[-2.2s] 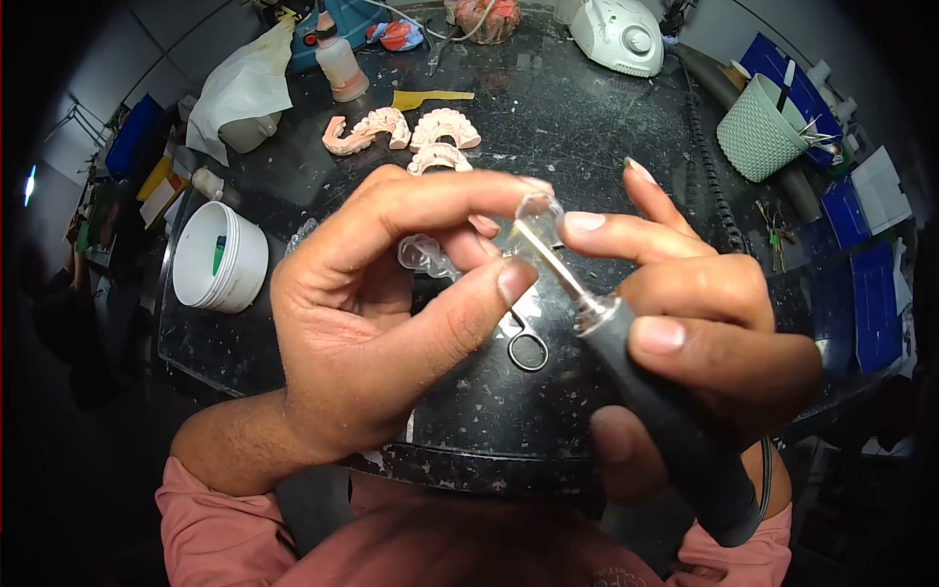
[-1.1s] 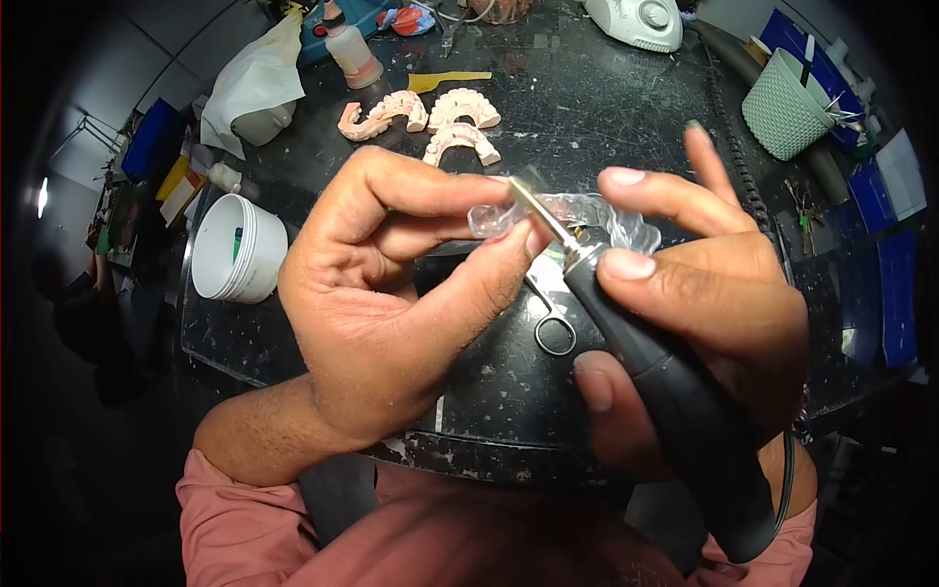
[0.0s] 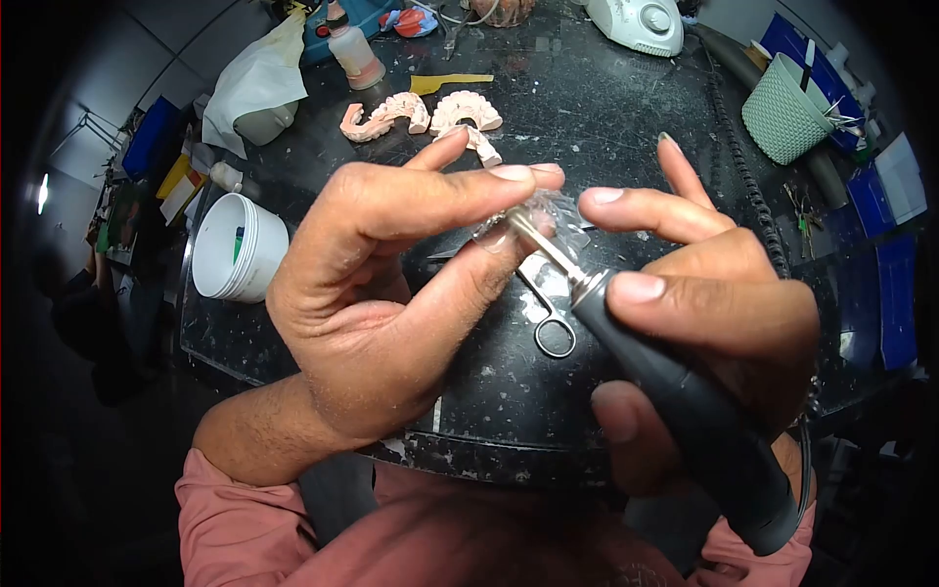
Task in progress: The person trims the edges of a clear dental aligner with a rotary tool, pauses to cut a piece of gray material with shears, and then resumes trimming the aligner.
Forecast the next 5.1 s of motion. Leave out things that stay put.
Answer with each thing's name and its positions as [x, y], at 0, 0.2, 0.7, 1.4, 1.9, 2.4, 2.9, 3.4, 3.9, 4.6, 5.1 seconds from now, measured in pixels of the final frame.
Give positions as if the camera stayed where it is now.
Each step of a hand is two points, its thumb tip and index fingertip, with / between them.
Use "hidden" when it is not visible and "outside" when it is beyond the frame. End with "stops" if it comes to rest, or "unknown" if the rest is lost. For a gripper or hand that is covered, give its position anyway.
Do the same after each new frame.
clear dental aligner: [540, 214] [540, 215] [544, 216] [543, 215] [537, 210] [544, 222] [547, 219] [545, 215] [600, 224] [589, 164] [576, 157]
dark gray rotary tool handpiece: [678, 396] [685, 395] [678, 408] [677, 401] [685, 400] [670, 415] [675, 417] [792, 315] [775, 261] [771, 293] [699, 333]
left hand: [506, 244]/[489, 197] [506, 243]/[488, 196] [506, 242]/[481, 191] [501, 237]/[476, 199] [492, 234]/[473, 195] [493, 237]/[484, 199] [501, 241]/[475, 198] [518, 240]/[473, 188] [528, 226]/[547, 194] [500, 184]/[542, 156] [496, 181]/[537, 143]
right hand: [544, 461]/[638, 296] [556, 444]/[647, 288] [573, 461]/[631, 319] [544, 445]/[609, 309] [554, 432]/[652, 298] [566, 447]/[636, 315] [541, 441]/[618, 313] [739, 316]/[737, 171] [663, 231]/[675, 140] [714, 281]/[731, 130] [601, 335]/[665, 221]

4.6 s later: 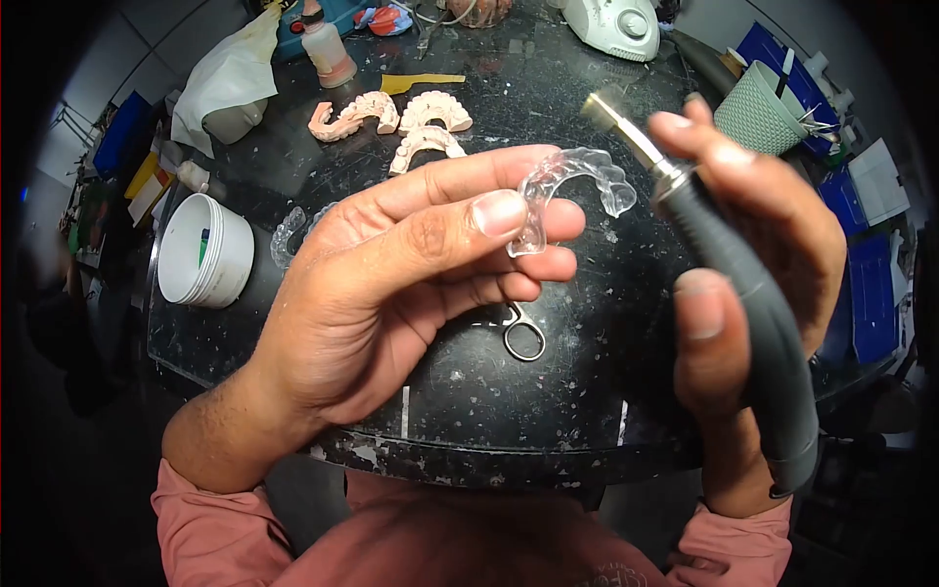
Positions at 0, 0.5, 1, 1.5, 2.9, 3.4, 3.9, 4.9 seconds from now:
clear dental aligner: [563, 167] [550, 160] [547, 169] [546, 175] [545, 175] [543, 178] [543, 181] [537, 185]
dark gray rotary tool handpiece: [748, 296] [677, 338] [684, 332] [680, 340] [679, 350] [682, 355] [686, 354] [690, 357]
left hand: [473, 187]/[515, 159] [469, 184]/[510, 145] [488, 205]/[522, 146] [499, 215]/[519, 144] [491, 211]/[516, 141] [498, 219]/[511, 145] [497, 224]/[513, 149] [527, 245]/[528, 136]
right hand: [691, 286]/[710, 137] [576, 340]/[644, 227] [565, 308]/[636, 202] [569, 322]/[649, 215] [561, 342]/[633, 238] [570, 335]/[637, 231] [571, 329]/[646, 225] [579, 332]/[654, 229]

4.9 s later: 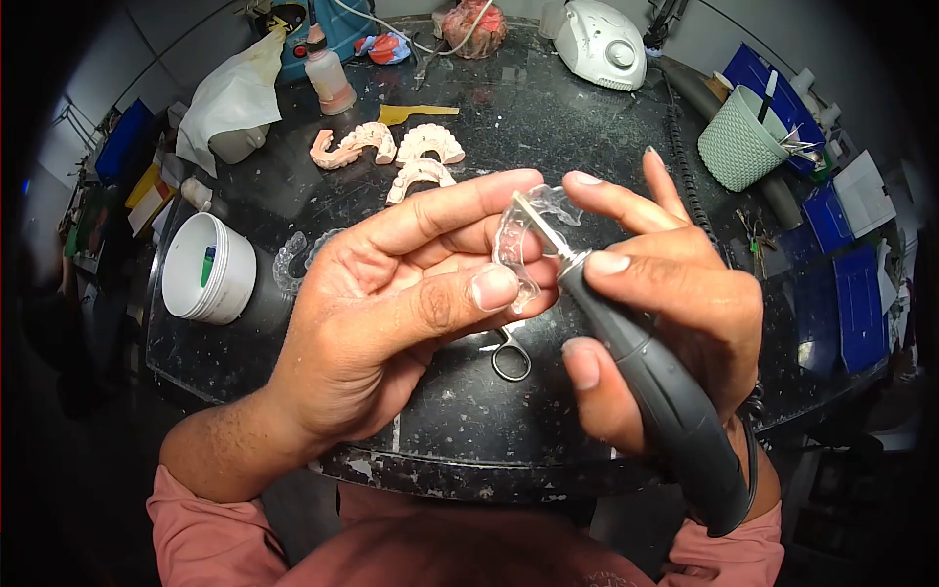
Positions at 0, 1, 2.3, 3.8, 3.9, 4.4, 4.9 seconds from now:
dark gray rotary tool handpiece: [654, 373] [652, 375] [658, 362] [675, 394] [660, 391] [635, 423] [647, 435]
left hand: [509, 279]/[515, 176] [502, 296]/[510, 182] [499, 288]/[494, 182] [483, 272]/[481, 199] [482, 275]/[472, 197] [470, 281]/[455, 210] [462, 282]/[456, 233]
right hand: [557, 353]/[620, 263] [552, 361]/[614, 266] [553, 349]/[625, 245] [572, 400]/[661, 295] [565, 402]/[650, 292] [538, 416]/[593, 327] [550, 431]/[614, 334]

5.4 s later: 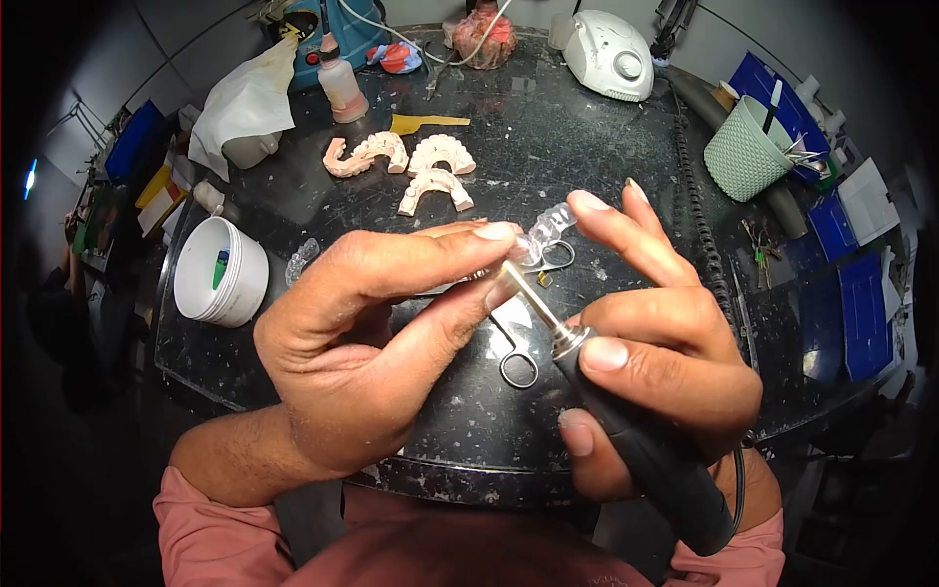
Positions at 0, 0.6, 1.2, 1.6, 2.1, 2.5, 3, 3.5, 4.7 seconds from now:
dark gray rotary tool handpiece: [644, 434] [652, 433] [647, 409] [648, 402] [646, 407] [657, 399] [650, 400] [644, 400] [654, 401]
left hand: [477, 306]/[477, 256] [481, 313]/[478, 260] [517, 310]/[513, 211] [511, 311]/[504, 222] [506, 302]/[497, 223] [507, 306]/[497, 225] [504, 302]/[495, 222] [506, 306]/[494, 230] [497, 300]/[488, 231]
right hand: [546, 435]/[606, 345] [556, 432]/[621, 345] [544, 403]/[617, 315] [555, 388]/[628, 296] [550, 398]/[622, 304] [555, 394]/[627, 305] [549, 392]/[624, 299] [547, 390]/[620, 297] [545, 404]/[620, 305]

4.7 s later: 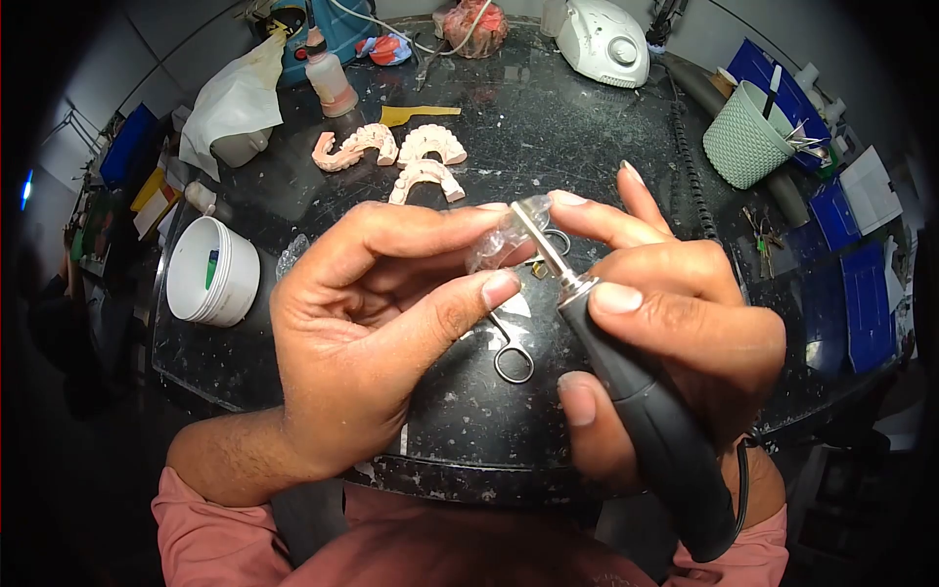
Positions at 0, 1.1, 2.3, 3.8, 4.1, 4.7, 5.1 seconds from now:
clear dental aligner: [505, 236] [514, 260] [507, 260] [514, 266] [524, 246] [514, 256] [499, 265]
dark gray rotary tool handpiece: [650, 404] [647, 405] [625, 435] [617, 450] [625, 442] [641, 443] [647, 452]
left hand: [483, 294]/[471, 220] [495, 288]/[513, 239] [511, 285]/[497, 217] [512, 310]/[492, 269] [502, 299]/[492, 263] [484, 285]/[497, 247] [484, 285]/[501, 247]
right hand: [533, 405]/[611, 299] [538, 401]/[616, 295] [524, 432]/[590, 333] [511, 451]/[557, 364] [518, 447]/[574, 354] [526, 462]/[596, 353] [537, 474]/[609, 357]

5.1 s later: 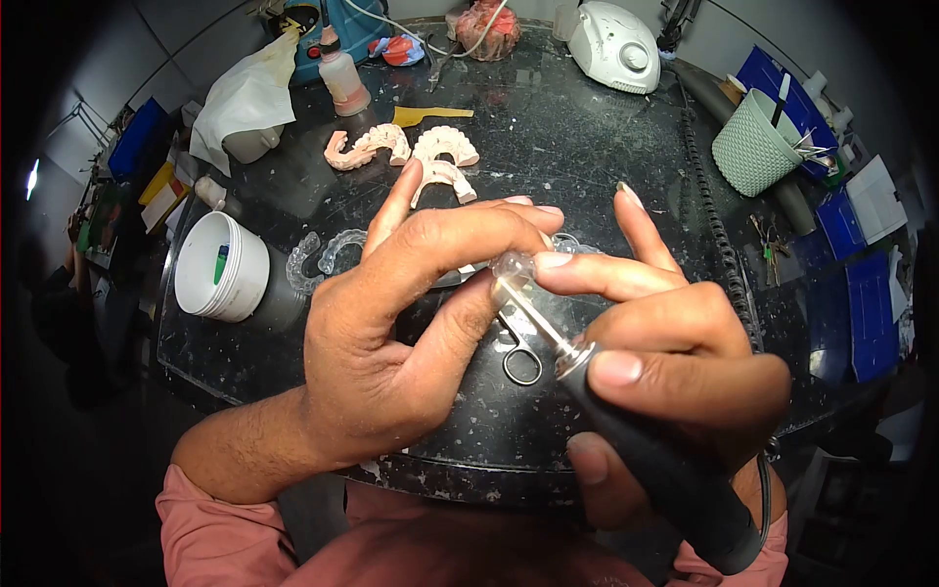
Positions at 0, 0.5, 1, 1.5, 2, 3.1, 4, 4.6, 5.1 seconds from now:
clear dental aligner: [514, 267] [526, 247] [529, 247] [530, 238] [524, 245] [519, 266] [543, 263] [501, 270] [484, 266]
dark gray rotary tool handpiece: [657, 452] [691, 365] [672, 393] [676, 397] [644, 413] [661, 409] stops
left hand: [498, 287]/[516, 249] [491, 273]/[492, 231] [511, 294]/[481, 246] [501, 300]/[479, 261] [502, 302]/[469, 249] [497, 313]/[490, 264] [526, 310]/[548, 251] [520, 306]/[535, 242] [506, 295]/[538, 239]
right hand: [549, 473]/[622, 358] [601, 381]/[684, 247] [574, 426]/[646, 292] [597, 428]/[650, 303] [564, 430]/[635, 308] [545, 427]/[627, 305] [565, 407]/[642, 300] [545, 440]/[622, 316] [563, 441]/[649, 309]

